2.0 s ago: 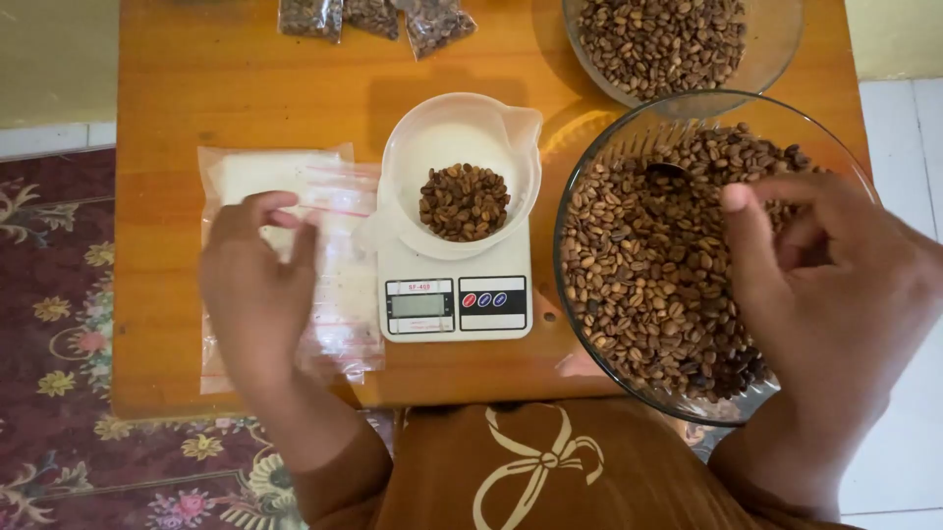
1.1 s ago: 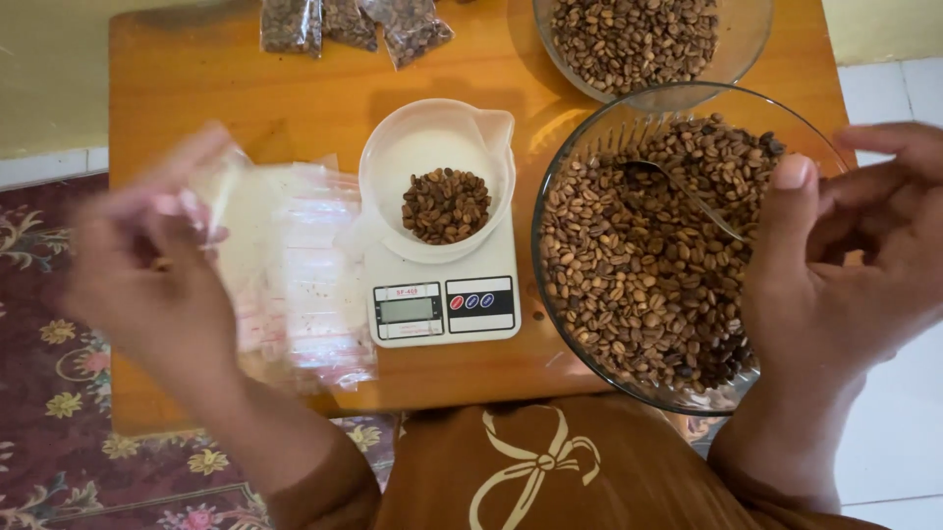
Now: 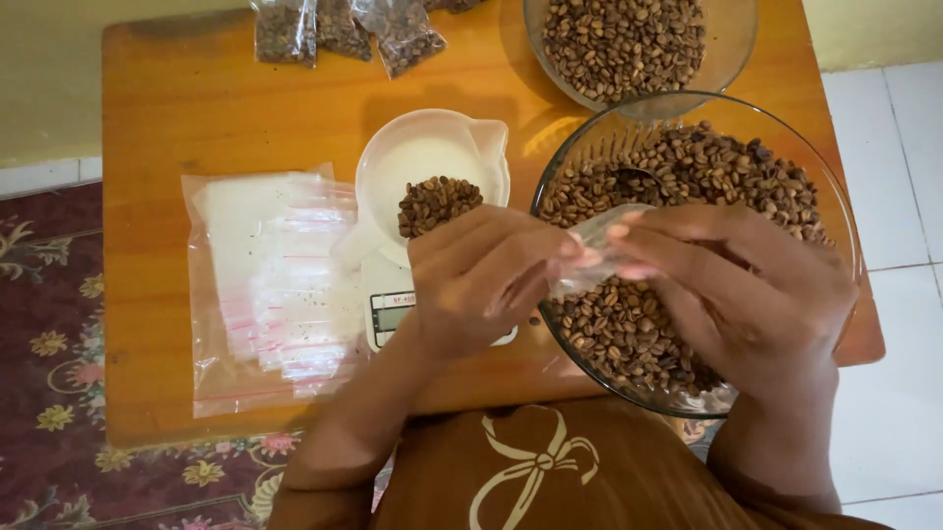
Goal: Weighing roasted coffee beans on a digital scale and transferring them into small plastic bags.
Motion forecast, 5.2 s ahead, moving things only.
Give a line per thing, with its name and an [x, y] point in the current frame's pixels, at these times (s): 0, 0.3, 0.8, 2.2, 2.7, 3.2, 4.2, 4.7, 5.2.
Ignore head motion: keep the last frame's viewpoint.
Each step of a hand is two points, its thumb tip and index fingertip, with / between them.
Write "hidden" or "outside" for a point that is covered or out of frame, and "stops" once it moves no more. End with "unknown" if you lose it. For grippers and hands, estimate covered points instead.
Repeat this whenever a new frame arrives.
small clear zip bag: [597, 247] [598, 249] [577, 248] [599, 274] [589, 265] [601, 273] [570, 227] [573, 218] [233, 86]
left hand: [571, 243]/[569, 248] [555, 264]/[553, 269] [573, 269]/[574, 283] [553, 279]/[549, 248] [569, 308]/[546, 220] [621, 297]/[618, 220] [618, 280]/[605, 237] [619, 278]/[588, 234] [287, 88]/[130, 40]
right hand: [620, 248]/[625, 240] [625, 258]/[703, 218] [631, 248]/[626, 242] [655, 257]/[653, 243] [637, 284]/[664, 276] [625, 249]/[632, 247] [632, 246]/[633, 229] [643, 275]/[644, 237] [573, 293]/[584, 228]

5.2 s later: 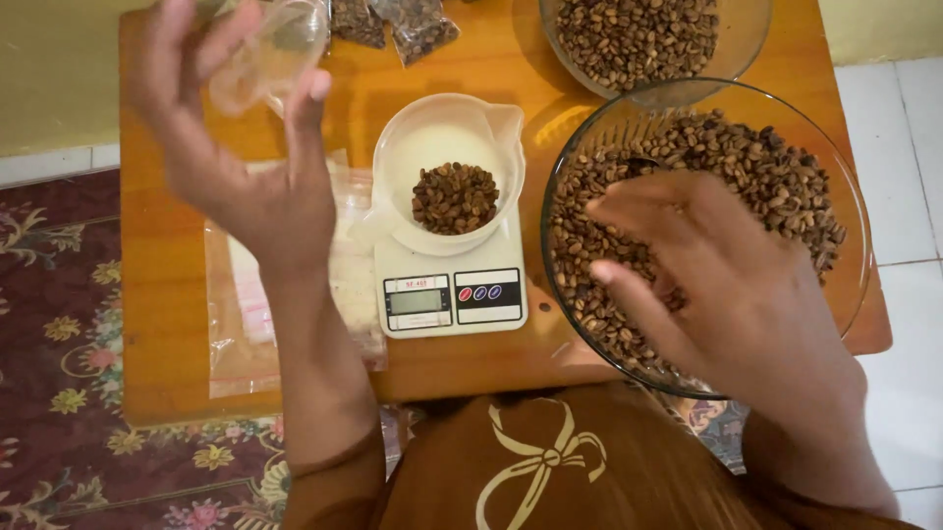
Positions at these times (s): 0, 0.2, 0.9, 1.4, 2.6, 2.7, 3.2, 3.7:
small clear zip bag: [270, 59] [296, 100] [319, 108] [332, 110] [456, 138] [457, 130] [471, 124] [483, 135]
translucent plastic measuring cup: [448, 174] [448, 174] [448, 166] [484, 141] [600, 104] [606, 101] [653, 101] [621, 102]
left hand: [319, 64]/[177, 11] [333, 90]/[241, 31] [354, 107]/[271, 37] [366, 116]/[281, 36] [454, 148]/[448, 153] [455, 142]/[450, 152] [454, 157]/[460, 153] [453, 152]/[513, 167]
right hand: [593, 269]/[604, 205] [520, 348]/[515, 334] [369, 310]/[374, 230] [558, 237]/[557, 188] [776, 73]/[719, 96] [769, 68]/[739, 98] [888, 13]/[828, 42] [863, 32]/[794, 57]

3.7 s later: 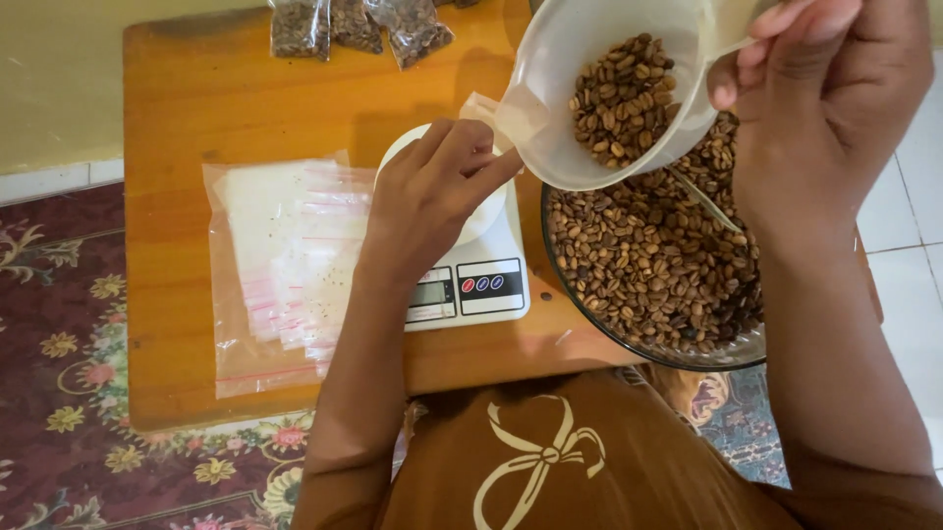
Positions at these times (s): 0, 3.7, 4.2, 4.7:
small clear zip bag: [483, 121] [478, 153] [475, 158] [342, 114]
translucent plastic measuring cup: [611, 88] [500, 86] [501, 89] [544, 88]
left hand: [455, 138]/[513, 150] [452, 127]/[480, 125] [451, 127]/[474, 124] [302, 113]/[309, 92]
right hand: outside/[771, 29] [460, 30]/[490, 55] [488, 36]/[509, 52] outside

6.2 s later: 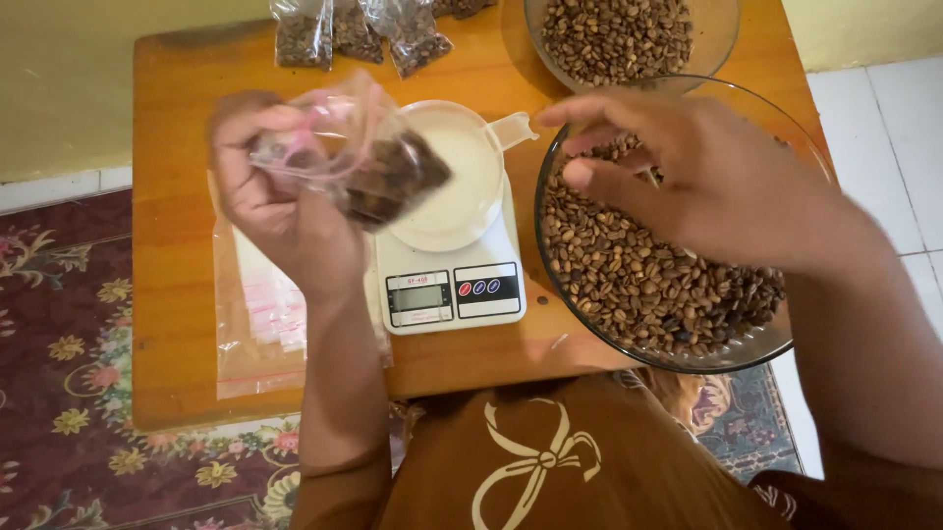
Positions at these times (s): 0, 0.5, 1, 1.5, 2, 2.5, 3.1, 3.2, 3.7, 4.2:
small clear zip bag: [361, 155] [554, 135] [574, 102] [559, 143] [556, 146] [558, 166] [536, 219] [540, 219] [548, 214] [563, 221]
left hand: [331, 133]/[294, 126] [526, 90]/[529, 59] [569, 109]/[573, 90] [544, 127]/[540, 135] [529, 131]/[531, 133] [552, 150]/[548, 134] [539, 171]/[548, 173] [548, 178]/[550, 175] [555, 179]/[556, 183] [580, 197]/[574, 193]
right hand: [561, 178]/[545, 119] [576, 213]/[560, 194] [578, 176]/[566, 128] [594, 127]/[605, 158] [614, 110]/[610, 115] [616, 132]/[617, 135] [600, 203]/[600, 210] [604, 200]/[607, 212] [605, 200]/[608, 204] [607, 203]/[613, 210]

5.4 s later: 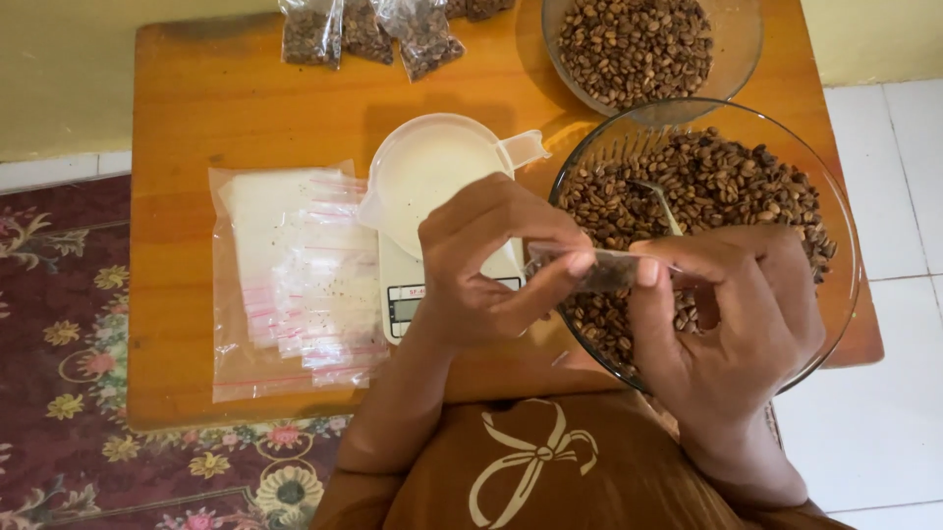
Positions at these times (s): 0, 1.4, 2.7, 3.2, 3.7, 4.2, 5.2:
small clear zip bag: [601, 269] [605, 258] [598, 248] [616, 278] [552, 194] [284, 53] [365, 62]
left hand: [586, 249]/[584, 246] [548, 251]/[576, 220] [549, 218]/[550, 237] [597, 297]/[566, 213] [564, 230]/[575, 199] [315, 72]/[298, 50] [397, 72]/[372, 47]
right hand: [650, 248]/[649, 249] [634, 228]/[636, 229] [621, 236]/[638, 221] [694, 258]/[707, 258] [754, 310]/[782, 234] [600, 262]/[599, 222] [688, 246]/[701, 226]

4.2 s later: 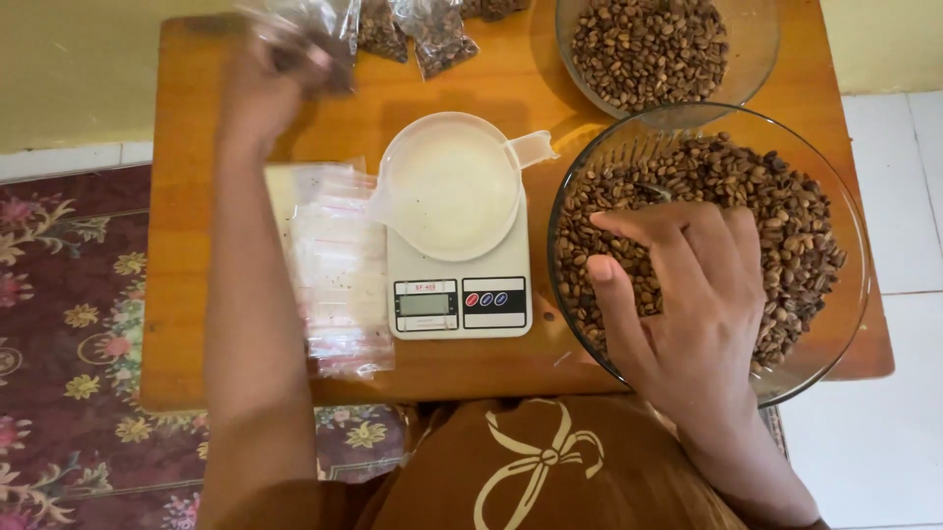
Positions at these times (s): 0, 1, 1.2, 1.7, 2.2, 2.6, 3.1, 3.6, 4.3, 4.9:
small clear zip bag: [302, 44] [380, 55] stops
translucent plastic measuring cup: [449, 185] [449, 185] [449, 185] [466, 188] [461, 130] [454, 130] [464, 135] [472, 161] [477, 178] [479, 180]
metal spoon: [660, 193] [660, 193] [660, 193] [691, 227] [741, 168] [729, 165] [740, 201] [750, 207] [770, 203] [567, 163]
left hand: [331, 64]/[316, 41] [411, 65]/[387, 40] [549, 165]/[521, 96] [522, 207]/[550, 167] [458, 247]/[406, 248] [442, 175]/[397, 158] [391, 174]/[380, 123] [396, 164]/[385, 132] [413, 172]/[418, 143] [422, 177]/[425, 145]
right hand: [600, 258]/[602, 219] [690, 247]/[706, 227] [744, 241]/[760, 241] [680, 265]/[694, 233] [804, 166]/[784, 166] [798, 155]/[760, 174] [799, 174]/[738, 250] [840, 183]/[774, 281] [921, 238]/[853, 258] [663, 183]/[651, 214]

